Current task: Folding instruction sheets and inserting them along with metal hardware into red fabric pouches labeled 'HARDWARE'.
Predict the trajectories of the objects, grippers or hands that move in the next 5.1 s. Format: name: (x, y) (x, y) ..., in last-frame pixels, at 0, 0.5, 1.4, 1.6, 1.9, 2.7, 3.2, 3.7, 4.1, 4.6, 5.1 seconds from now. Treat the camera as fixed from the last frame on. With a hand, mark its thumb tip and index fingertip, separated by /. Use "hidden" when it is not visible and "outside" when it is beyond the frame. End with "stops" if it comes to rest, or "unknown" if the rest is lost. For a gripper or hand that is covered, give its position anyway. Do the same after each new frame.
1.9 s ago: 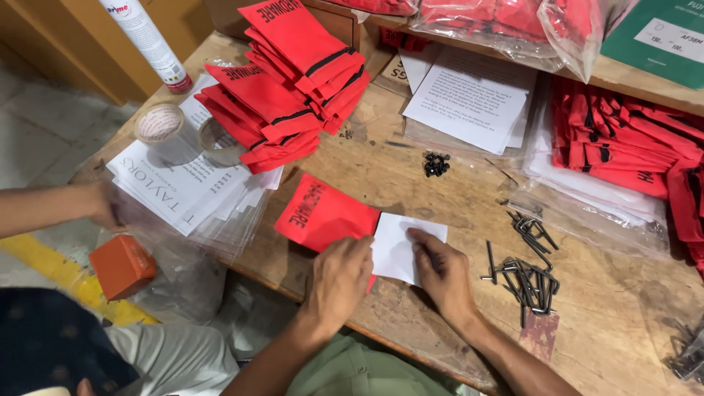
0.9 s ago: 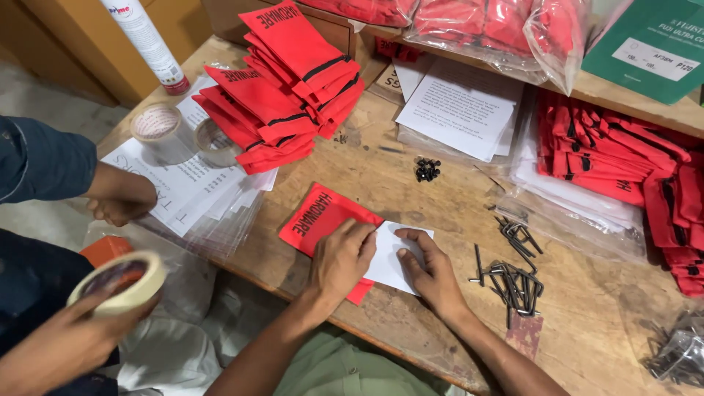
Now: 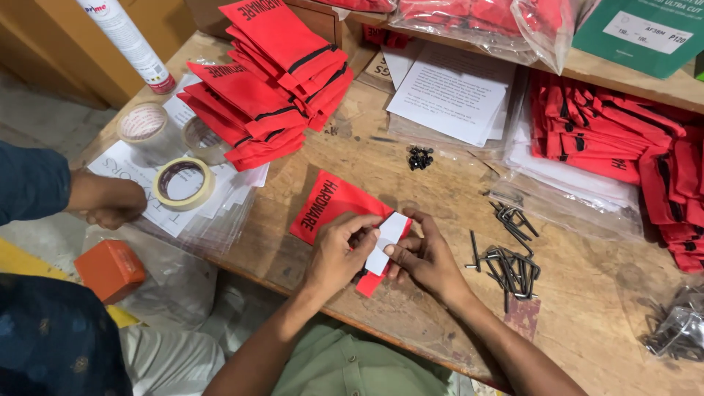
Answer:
folded white instruction sheet: (386, 242) (381, 245) (375, 250) (373, 252) (376, 239) (373, 248) (375, 243) (378, 251) (380, 243) (370, 244) (367, 252)
black Allen key: hidden hidden hidden hidden hidden hidden hidden (467, 208) (404, 226) (378, 237) (374, 239)
left hand: (377, 233)/(377, 219) (375, 236)/(377, 221) (375, 238)/(380, 227) (374, 239)/(378, 228) (377, 250)/(372, 218) (364, 251)/(360, 222) (368, 247)/(364, 221) (369, 242)/(366, 235) (366, 245)/(360, 243) (358, 241)/(353, 237) (357, 245)/(354, 237)
right hand: (390, 250)/(402, 213) (390, 251)/(388, 237) (384, 249)/(389, 248) (381, 248)/(391, 246) (386, 245)/(390, 248) (392, 245)/(390, 247) (470, 224)/(473, 217) (464, 212)/(468, 214) (422, 224)/(423, 215) (393, 247)/(393, 237) (372, 261)/(374, 242)

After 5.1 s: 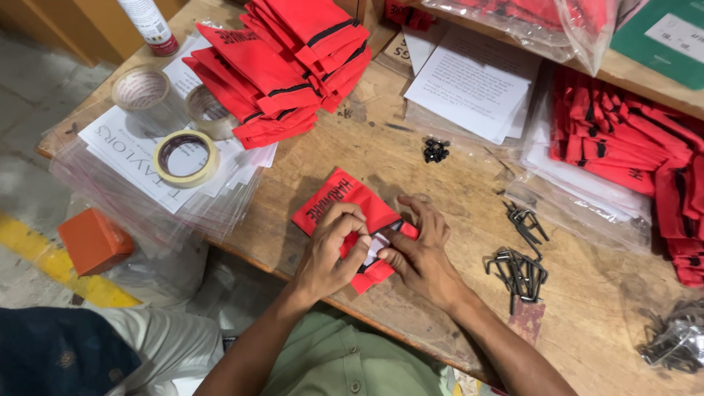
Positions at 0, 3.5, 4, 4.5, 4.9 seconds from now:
red HARDWARE fabric pouch: (352, 218) (286, 213) stops

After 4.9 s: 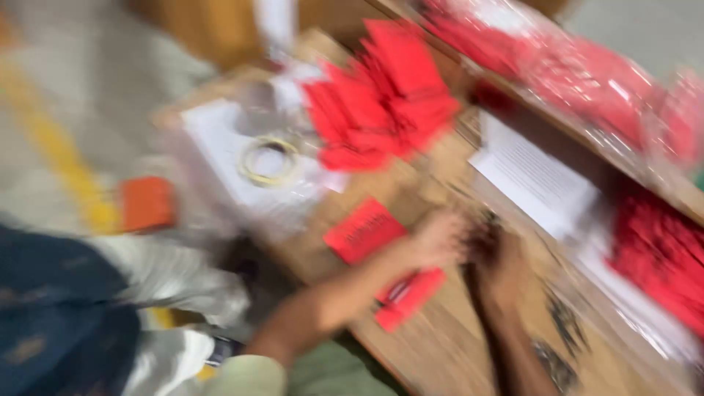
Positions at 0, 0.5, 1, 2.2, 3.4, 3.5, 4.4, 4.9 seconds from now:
handful of small black screws: hidden (479, 260) (473, 260) (469, 248) (467, 248) (468, 249) (478, 255) (480, 260)
left hand: (459, 206)/(481, 234) (462, 213)/(495, 250) (456, 210)/(493, 245) (448, 203)/(483, 228) (449, 203)/(483, 227) (450, 203)/(483, 228) (453, 202)/(495, 237) (456, 205)/(498, 241)
right hand: (476, 251)/(483, 233) (500, 263)/(503, 255) (512, 268)/(510, 246) (520, 265)/(517, 264) (519, 258)/(512, 263) (534, 261)/(528, 265) (585, 274)/(529, 242) (526, 269)/(529, 245)

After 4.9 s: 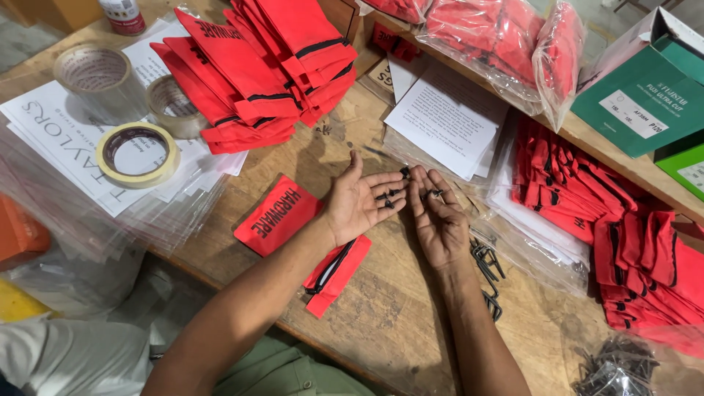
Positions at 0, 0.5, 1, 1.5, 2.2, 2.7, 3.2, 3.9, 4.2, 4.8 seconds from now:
red HARDWARE fabric pouch: (295, 233) (295, 233) (295, 233) (295, 233) (295, 233) (295, 233) (295, 233) (295, 233) (296, 240) (315, 240)
handful of small black screws: (388, 199) (388, 199) (390, 197) (390, 217) (380, 224) (379, 228) (373, 221) (413, 267) (386, 276) (356, 268)
left hand: (350, 150)/(402, 175) (350, 150)/(401, 175) (346, 147)/(402, 174) (339, 172)/(397, 188) (326, 187)/(386, 193) (328, 191)/(388, 195) (351, 195)/(387, 189) (369, 230)/(376, 212) (335, 270)/(327, 250) (345, 260)/(349, 248)
right hand: (432, 195)/(430, 170) (474, 184)/(429, 171) (489, 185)/(434, 168) (494, 184)/(428, 167) (473, 184)/(408, 172) (469, 185)/(406, 172) (468, 199)/(433, 185) (444, 248)/(405, 238) (419, 252)/(380, 247) (398, 236)/(346, 246)

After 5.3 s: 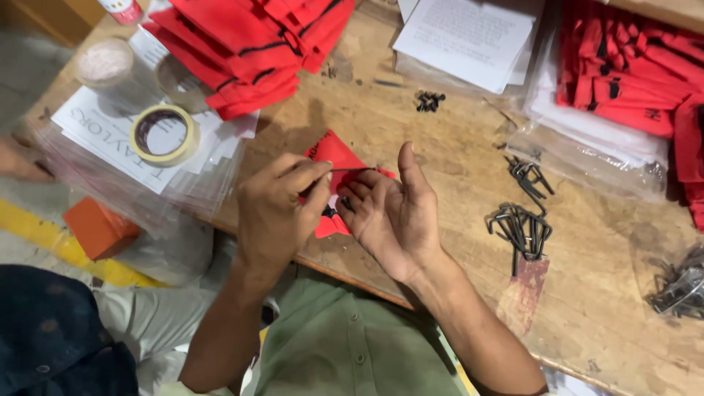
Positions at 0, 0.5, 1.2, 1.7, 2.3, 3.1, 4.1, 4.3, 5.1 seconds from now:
red HARDWARE fabric pouch: (339, 176) (334, 172) (330, 182) (333, 183) (330, 181) (332, 185) (334, 192) (324, 186) outside
left hand: (326, 178)/(327, 165) (346, 193)/(348, 178) (337, 199)/(350, 191) (324, 194)/(341, 190) (321, 203)/(340, 193) (343, 250)/(346, 244) (329, 256)/(331, 250) (325, 237)/(323, 230) (334, 256)/(318, 224)
right hand: (413, 148)/(338, 172) (412, 144)/(336, 154) (373, 233)/(353, 215) (347, 238)/(347, 226) (351, 242)/(351, 228) (366, 243)/(356, 225) (403, 193)/(408, 172) (385, 191)/(395, 160) outside

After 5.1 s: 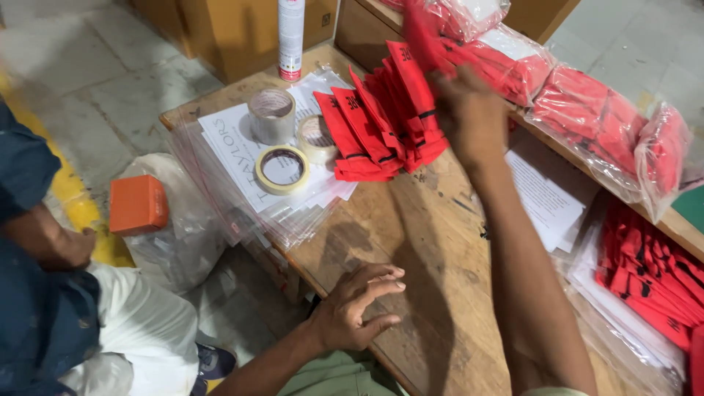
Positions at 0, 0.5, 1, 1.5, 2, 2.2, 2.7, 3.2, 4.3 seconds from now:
red HARDWARE fabric pouch: (424, 38) (363, 101) stops
printed white instruction sheet: (543, 200) (543, 200) (543, 200) (543, 200) (543, 200) (543, 200) (543, 200) (543, 174) (543, 181)
left hand: (395, 321)/(397, 288) (391, 308)/(397, 280) (399, 297)/(402, 265) (393, 293)/(395, 263) (403, 292)/(409, 263) (405, 287)/(412, 259) (397, 286)/(403, 261) (394, 285)/(400, 261) (512, 199)/(505, 177)
right hand: (440, 105)/(428, 82) (356, 142)/(354, 133) (509, 310)/(504, 286) (642, 353)/(658, 344) outside (676, 298)/(691, 287) (483, 183)/(484, 156) (482, 183)/(478, 161) (527, 162)/(530, 139)

